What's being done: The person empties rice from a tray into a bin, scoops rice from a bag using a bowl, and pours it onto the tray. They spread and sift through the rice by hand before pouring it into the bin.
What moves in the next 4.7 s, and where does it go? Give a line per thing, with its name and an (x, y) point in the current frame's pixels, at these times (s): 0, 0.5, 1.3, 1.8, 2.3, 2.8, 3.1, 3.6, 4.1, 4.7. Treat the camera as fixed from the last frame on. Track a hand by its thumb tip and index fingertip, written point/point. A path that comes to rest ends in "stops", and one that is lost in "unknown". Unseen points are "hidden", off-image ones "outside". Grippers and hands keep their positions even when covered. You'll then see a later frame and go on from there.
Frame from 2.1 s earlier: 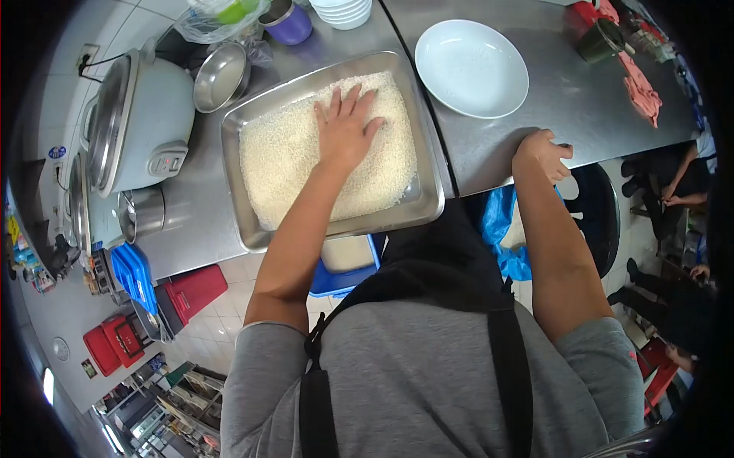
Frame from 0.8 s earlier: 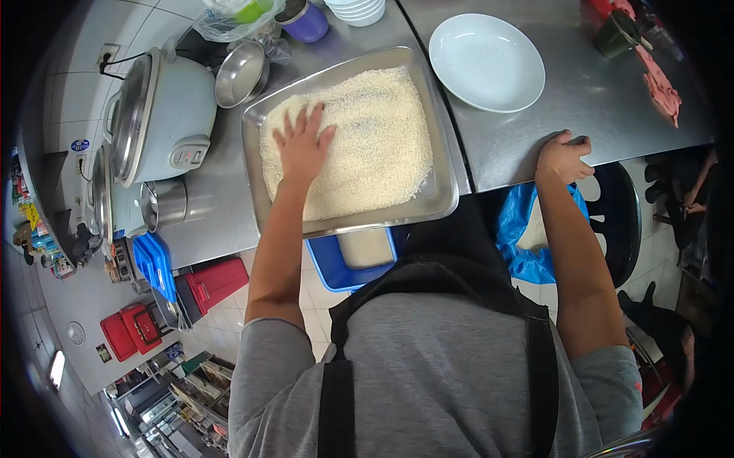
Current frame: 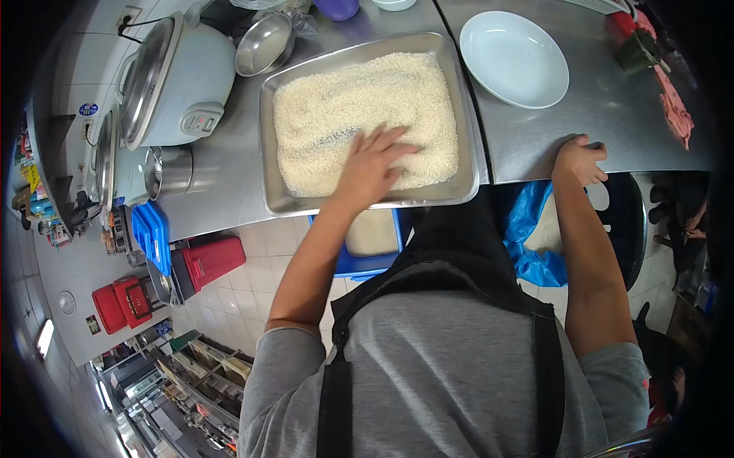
stainless steel tray: (367, 124) (367, 124) (367, 124) (367, 124) (367, 124) (365, 129) (334, 189) (302, 300) (312, 282) (302, 263)
left hand: (398, 170)/(415, 149) (344, 189)/(338, 164) (354, 102)/(355, 81) (401, 142)/(391, 118) (321, 190)/(328, 174) (282, 199)/(273, 197) (292, 277)/(289, 267) (304, 379)/(299, 377) (311, 343)/(307, 337) (297, 314)/(281, 300)
right hand: (585, 136)/(604, 150) (585, 136)/(605, 150) (585, 136)/(604, 149) (585, 137)/(603, 150) (585, 137)/(603, 149) (587, 140)/(603, 148) (569, 165)/(573, 164) (448, 213)/(444, 209) (478, 215)/(471, 211) (508, 223)/(501, 217)

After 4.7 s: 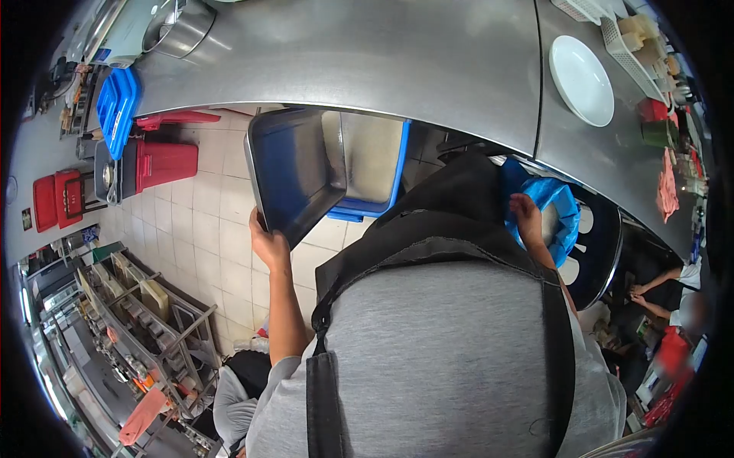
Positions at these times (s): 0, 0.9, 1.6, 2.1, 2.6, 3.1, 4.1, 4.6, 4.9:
stainless steel tray: (296, 172) (308, 184) (280, 107) (434, 65) (441, 61) stops
wide shallow white bowl: (581, 80) (581, 80) (581, 80) (581, 94) (569, 258) (552, 223) (536, 236) (536, 236) (541, 244)
left hand: (271, 229)/(258, 206) (262, 250)/(253, 231) (193, 227)/(184, 202) (318, 100)/(313, 76) (309, 47)/(318, 45) (313, 50)/(320, 52) (305, 50)/(316, 48) stops
right hand: (517, 205)/(512, 197) (515, 192)/(512, 184) (574, 178)/(582, 168) (593, 128)/(590, 122) (563, 292)/(561, 281) (532, 241)/(551, 224) (540, 241)/(529, 247) (546, 252)/(540, 251) (549, 271)/(544, 265)

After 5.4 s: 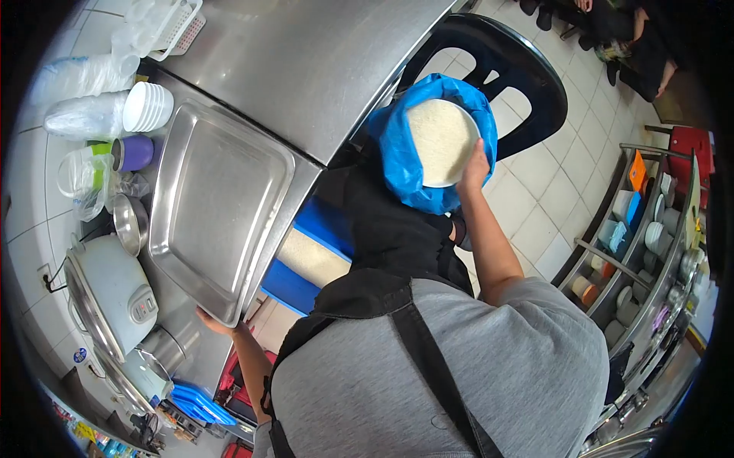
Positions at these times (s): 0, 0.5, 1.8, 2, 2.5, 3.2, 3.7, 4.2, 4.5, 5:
wide shallow white bowl: (440, 143) (435, 144) (453, 145) (377, 130) (212, 157) (132, 240) (135, 204) (145, 236) (137, 239) (124, 260)
left hand: (201, 307)/(204, 293) (201, 307)/(203, 294) (211, 298)/(205, 294) (210, 300)/(205, 298) (206, 306)/(204, 304) (207, 306)/(204, 304) (207, 307)/(203, 303) (167, 261)/(135, 245) (170, 248)/(130, 246) (172, 272)/(147, 262)
right hand: (480, 140)/(470, 139) (476, 139)/(464, 139) (523, 130)/(496, 122) (454, 78)/(423, 80) (194, 105)/(205, 106) (112, 206)/(94, 230) (117, 177)/(100, 163) (126, 212)/(108, 201) (120, 220)/(102, 204) (106, 244)/(89, 229)

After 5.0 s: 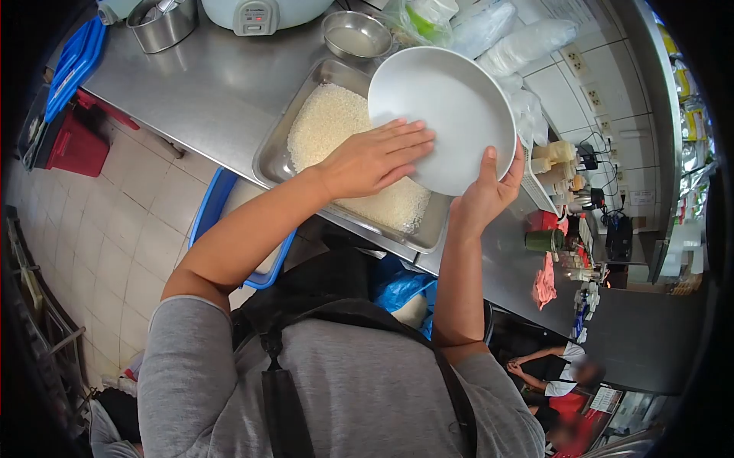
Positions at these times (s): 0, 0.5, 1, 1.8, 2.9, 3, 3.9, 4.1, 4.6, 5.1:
wide shallow white bowl: (442, 119) (443, 120) (458, 136) (491, 222) (485, 233) stops
left hand: (413, 173)/(430, 147) (405, 178)/(420, 164) (399, 182)/(421, 159) (370, 175)/(373, 140) (357, 162)/(355, 133) (368, 171)/(364, 142) (325, 198)/(346, 182) (378, 211)/(397, 204) (343, 161)/(357, 145) (439, 177)/(442, 152)
right hand: (492, 148)/(505, 133) (494, 147)/(509, 131) (502, 164)/(512, 153) (506, 253)/(502, 243) (504, 268)/(509, 270) (504, 263)/(515, 262) (429, 236)/(436, 232) (429, 236)/(437, 230) (424, 234)/(449, 219) (426, 234)/(450, 218)

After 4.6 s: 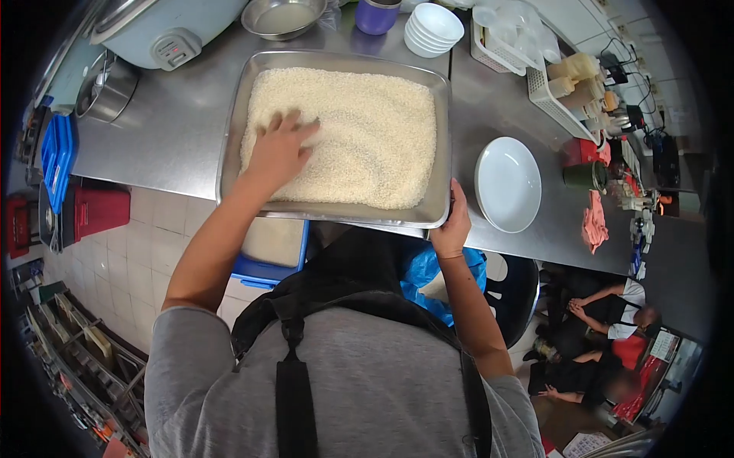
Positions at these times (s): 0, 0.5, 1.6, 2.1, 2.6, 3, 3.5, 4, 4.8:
stainless steel tray: (337, 137) (337, 136) (334, 137) (322, 139) (203, 249) (201, 291) (215, 251) (225, 247) (133, 248)
left hand: (308, 151)/(317, 129) (430, 132)/(427, 101) (305, 175)/(316, 155) (213, 173)/(199, 156) (177, 337)/(177, 331) (179, 359)/(176, 356) (192, 294)/(177, 270) (183, 305)/(177, 280) (91, 337)/(80, 317)
right hand: (429, 204)/(454, 180) (430, 204)/(455, 179) (432, 203)/(455, 179) (444, 203)/(446, 188) (444, 201)/(439, 193) (441, 200)/(435, 193) (441, 200)/(436, 192) (440, 202)/(435, 194) (487, 208)/(472, 197)

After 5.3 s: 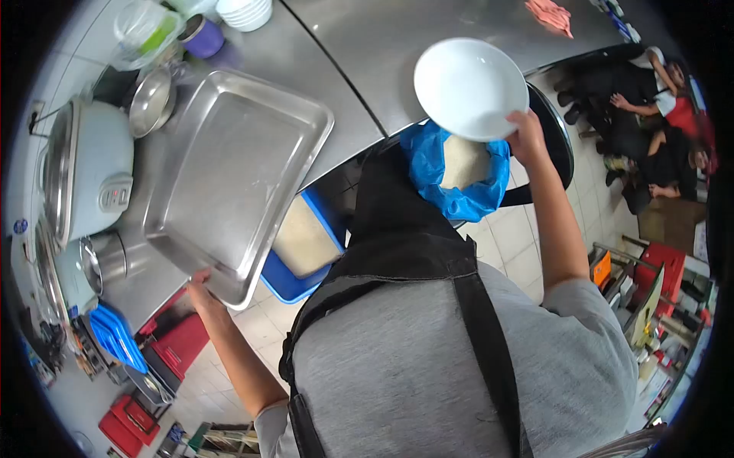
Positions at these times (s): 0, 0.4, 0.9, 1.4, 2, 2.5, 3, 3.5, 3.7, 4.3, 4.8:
stainless steel tray: (235, 185) (260, 130) (259, 129) (257, 129) (260, 130) (255, 133) (254, 132) (263, 126) (283, 123) (279, 123) (266, 131)
wide shallow white bowl: (471, 89) (507, 164) (460, 160) (458, 139) (466, 163) (479, 172) (479, 171) (503, 170) (508, 150) (358, 59) (292, 55)
left hand: (205, 272)/(203, 264) (203, 204)/(199, 202) (200, 206)/(197, 204) (202, 204)/(204, 203) (202, 203)/(204, 200) (202, 202)/(204, 201) (201, 203)/(203, 201) (206, 196)/(201, 190) (218, 191)/(209, 179) (216, 185)/(204, 173) (215, 185)/(204, 173)
right hand: (509, 114)/(502, 101) (528, 172)/(537, 151) (468, 170)/(478, 155) (450, 135)/(467, 135) (482, 165)/(471, 176) (509, 187)/(495, 186) (511, 191)/(493, 189) (545, 187)/(526, 179) (560, 158)/(538, 150) (399, 9)/(385, 26) (311, 24)/(304, 10)

